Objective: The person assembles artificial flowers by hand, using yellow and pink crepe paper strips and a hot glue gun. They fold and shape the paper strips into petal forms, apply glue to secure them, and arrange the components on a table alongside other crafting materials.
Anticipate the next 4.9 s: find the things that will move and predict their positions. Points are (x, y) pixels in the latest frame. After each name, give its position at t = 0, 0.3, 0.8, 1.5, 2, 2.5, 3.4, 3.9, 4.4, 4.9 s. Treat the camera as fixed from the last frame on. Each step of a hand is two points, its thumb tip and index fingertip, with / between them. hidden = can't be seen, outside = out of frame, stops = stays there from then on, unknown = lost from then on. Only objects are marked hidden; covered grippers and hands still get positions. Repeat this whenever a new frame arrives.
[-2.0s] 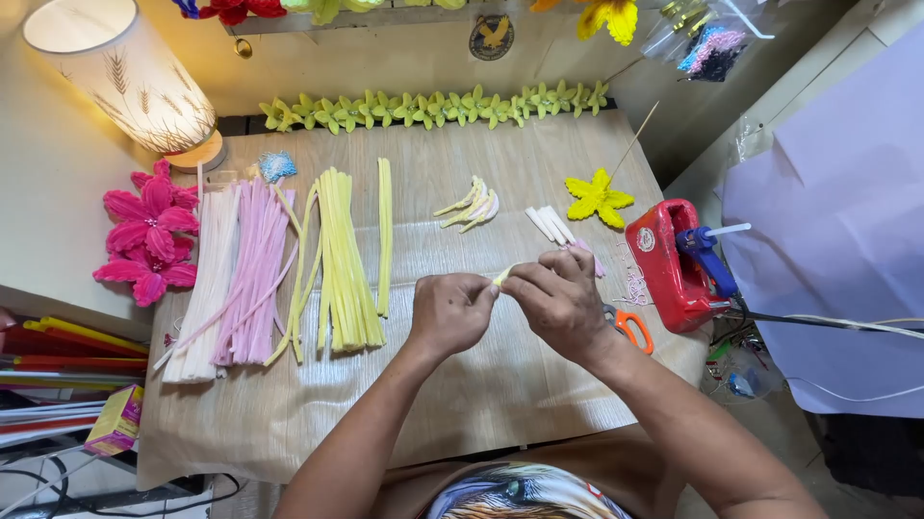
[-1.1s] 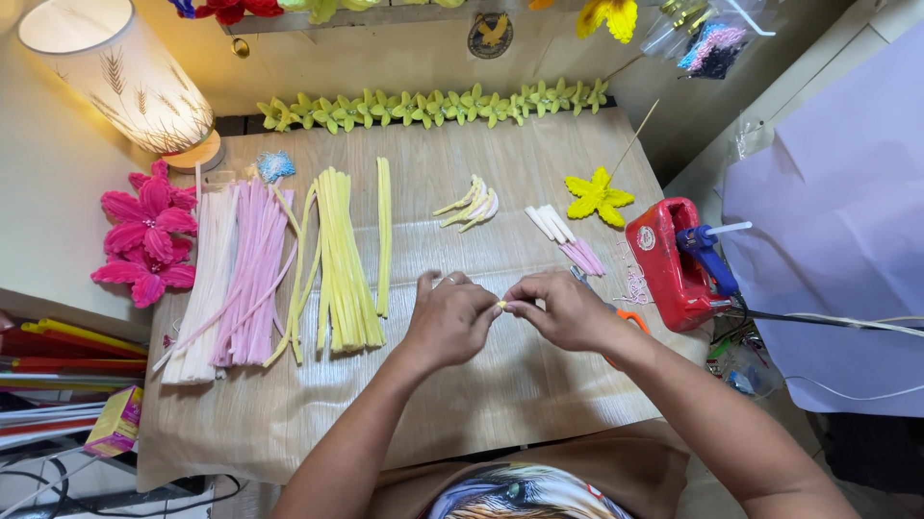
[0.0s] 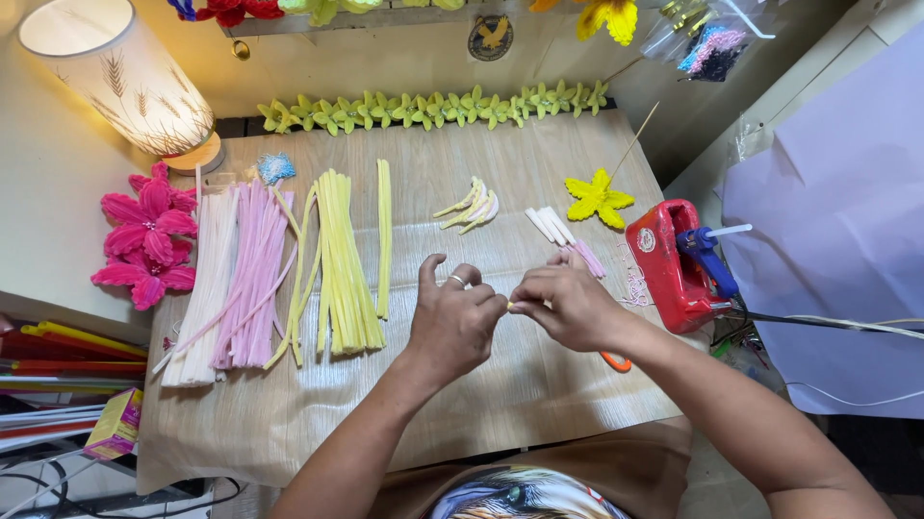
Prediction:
yellow and pink pipe cleaner petal: (510, 306) (484, 332) (518, 319) (492, 357) (511, 321) (502, 295) (489, 256) (501, 261) (520, 278) (519, 284)
left hand: (495, 306)/(500, 312) (499, 310)/(506, 325) (512, 321)/(514, 325) (515, 343)/(521, 355) (508, 325)/(515, 336) (515, 326)/(515, 336) (503, 287)/(509, 281) (489, 285)/(500, 287) (505, 303)/(516, 310) (516, 312)/(519, 328)
right hand: (513, 305)/(518, 308) (511, 306)/(511, 303) (530, 315)/(526, 331) (518, 340)/(528, 344) (513, 321)/(527, 329) (519, 317)/(529, 343) (494, 289)/(492, 293) (494, 295)/(487, 279) (501, 287)/(484, 282) (503, 279)/(494, 277)

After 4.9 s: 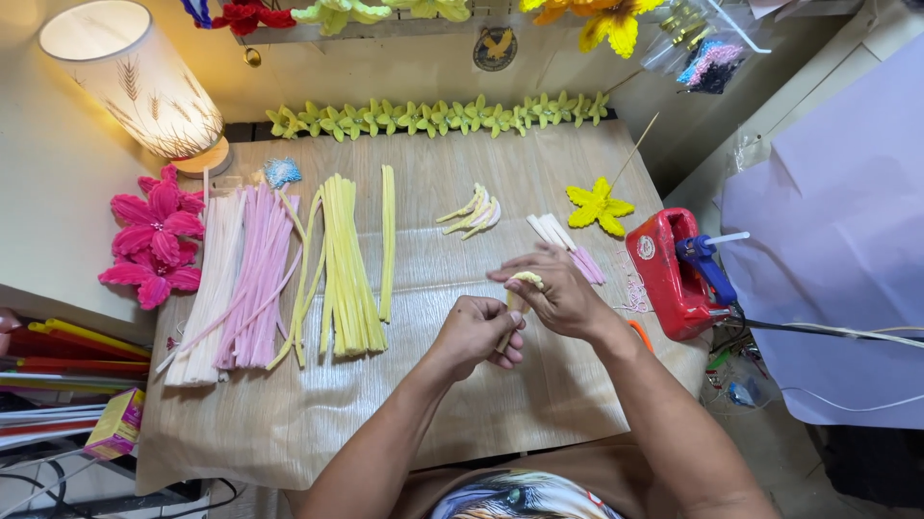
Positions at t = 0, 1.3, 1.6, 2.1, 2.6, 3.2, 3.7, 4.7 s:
yellow and pink pipe cleaner petal: (521, 287) (521, 301) (516, 293) (515, 293) (518, 291) (508, 298) (511, 291) (493, 288)
left hand: (518, 315)/(521, 331) (517, 319)/(529, 328) (516, 319)/(523, 334) (517, 319)/(526, 332) (516, 314)/(526, 328) (513, 319)/(519, 332) (514, 321)/(520, 334) (473, 299)/(489, 259)
right hand: (506, 282)/(497, 280) (498, 309)/(480, 284) (501, 289)/(499, 278) (503, 289)/(489, 270) (503, 290)/(480, 267) (491, 286)/(492, 261) (497, 291)/(498, 287) (498, 300)/(492, 299)

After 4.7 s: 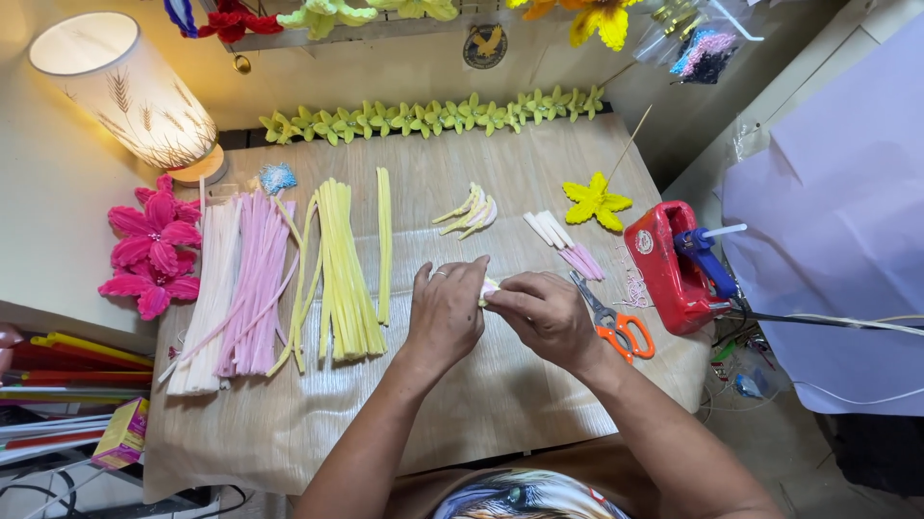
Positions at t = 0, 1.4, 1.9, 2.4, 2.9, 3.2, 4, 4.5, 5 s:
left hand: (469, 300)/(484, 261) (480, 284)/(486, 247) (467, 270)/(470, 237) (475, 267)/(474, 236) (478, 268)/(477, 237) (478, 267)/(476, 236) (476, 267)/(475, 235) (475, 274)/(474, 241) (476, 267)/(474, 237)
right hand: (492, 302)/(486, 301) (493, 294)/(486, 291) (492, 304)/(495, 286) (498, 296)/(496, 295) (501, 301)/(501, 273) (494, 301)/(491, 285) (490, 303)/(492, 279) (501, 301)/(491, 288) (509, 303)/(496, 307)

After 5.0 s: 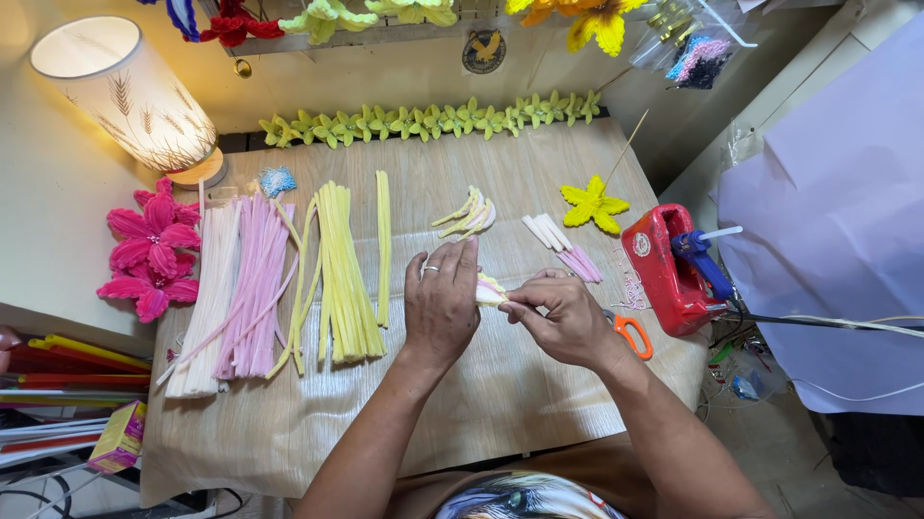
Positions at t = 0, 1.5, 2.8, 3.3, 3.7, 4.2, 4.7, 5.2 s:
yellow and pink pipe cleaner petal: (488, 291) (510, 314) (485, 316) (485, 330) (487, 329) (497, 322) (511, 303) (516, 328)
left hand: (475, 268)/(474, 238) (508, 327)/(518, 341) (487, 318)/(485, 325) (495, 339)/(493, 348) (493, 338)/(490, 345) (483, 335)/(488, 337) (497, 313)/(511, 338) (498, 325)/(506, 350)
right hand: (509, 304)/(496, 309) (490, 309)/(477, 295) (506, 310)/(499, 309) (502, 324)/(504, 329) (502, 328)/(503, 333) (510, 334)/(513, 338) (493, 308)/(476, 300) (489, 325)/(477, 306)

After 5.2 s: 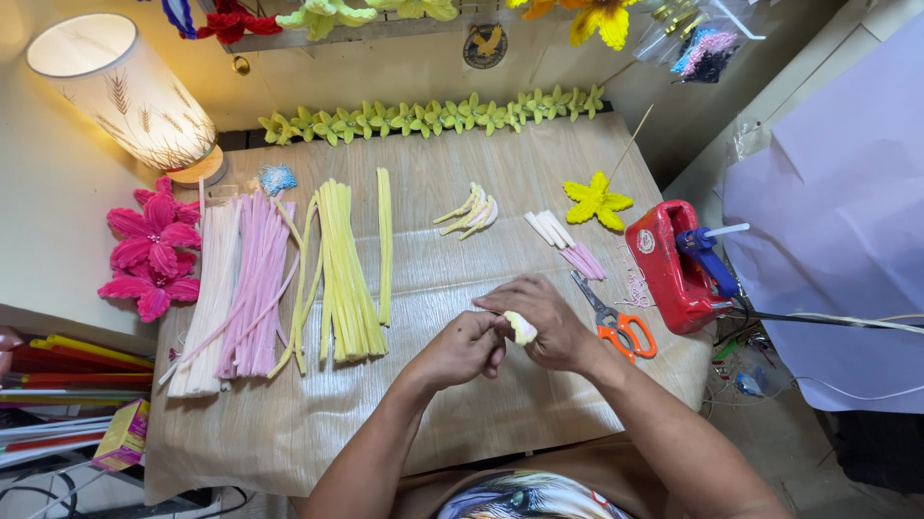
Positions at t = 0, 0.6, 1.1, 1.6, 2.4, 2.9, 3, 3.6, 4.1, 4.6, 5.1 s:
yellow and pink pipe cleaner petal: (518, 327) (498, 295) (476, 237) stops
small bunch of yellow pipe cleaners: (385, 245) (385, 245) (385, 245) (402, 248) (429, 290) stops
single yellow pipe cleaner: hidden hidden hidden hidden hidden (431, 302) (407, 268) (441, 298) (478, 295) (503, 349) (511, 374)
left hand: (501, 323)/(508, 349) (485, 309)/(480, 305) (457, 253)/(449, 241) (394, 265)/(396, 264) (433, 297)/(432, 298) (429, 298)/(426, 298) (436, 295)/(431, 296) (363, 264)/(368, 254) (381, 291)/(374, 293) (483, 299)/(489, 293) (487, 308)/(493, 306)
right hand: (492, 324)/(479, 305) (531, 301)/(521, 302) (521, 329)/(513, 330) (517, 334)/(511, 330) (465, 331)/(462, 333) (467, 316)/(465, 314) (471, 308)/(463, 301) (510, 335)/(499, 334) (567, 279)/(561, 273) (504, 309)/(498, 305) (499, 315)/(493, 308)

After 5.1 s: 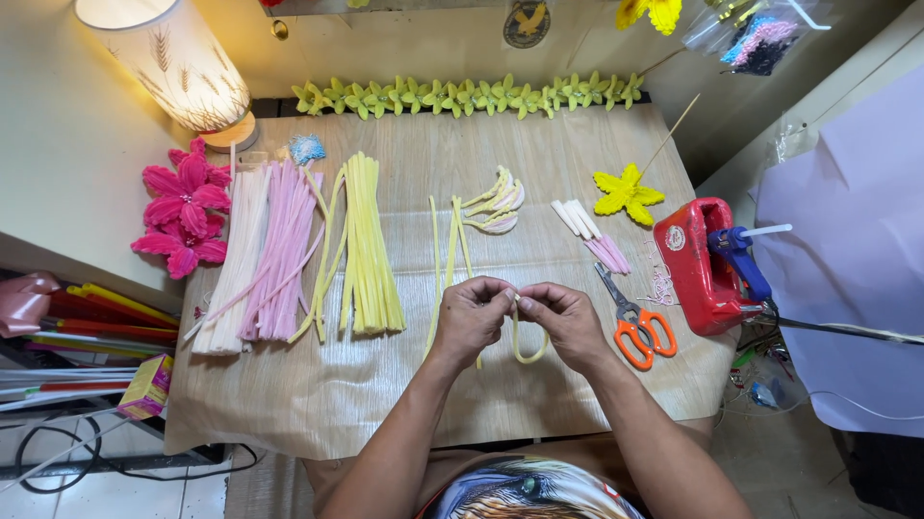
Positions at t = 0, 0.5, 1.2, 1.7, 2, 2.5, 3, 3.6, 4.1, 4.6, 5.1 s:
single yellow pipe cleaner: (528, 359) (536, 381) (502, 285) (503, 265) (497, 262) (496, 271) (497, 292) (490, 275) (504, 274) (513, 284) (489, 280)
left hand: (510, 291)/(516, 290) (522, 304)/(526, 298) (462, 258)/(464, 253) (451, 240)/(453, 241) (444, 234)/(446, 235) (450, 242)/(452, 242) (457, 255)/(459, 253) (515, 302)/(510, 301) (517, 306)/(516, 325) (509, 294)/(511, 300) (495, 292)/(498, 298)
right hand: (521, 300)/(514, 292) (522, 308)/(520, 306) (536, 308)/(540, 308) (538, 293)/(542, 271) (531, 287)/(531, 266) (536, 298)/(530, 292) (537, 326)/(525, 319) (520, 324)/(513, 321) (514, 325)/(511, 319) (520, 302)/(519, 301) (586, 246)/(584, 236)

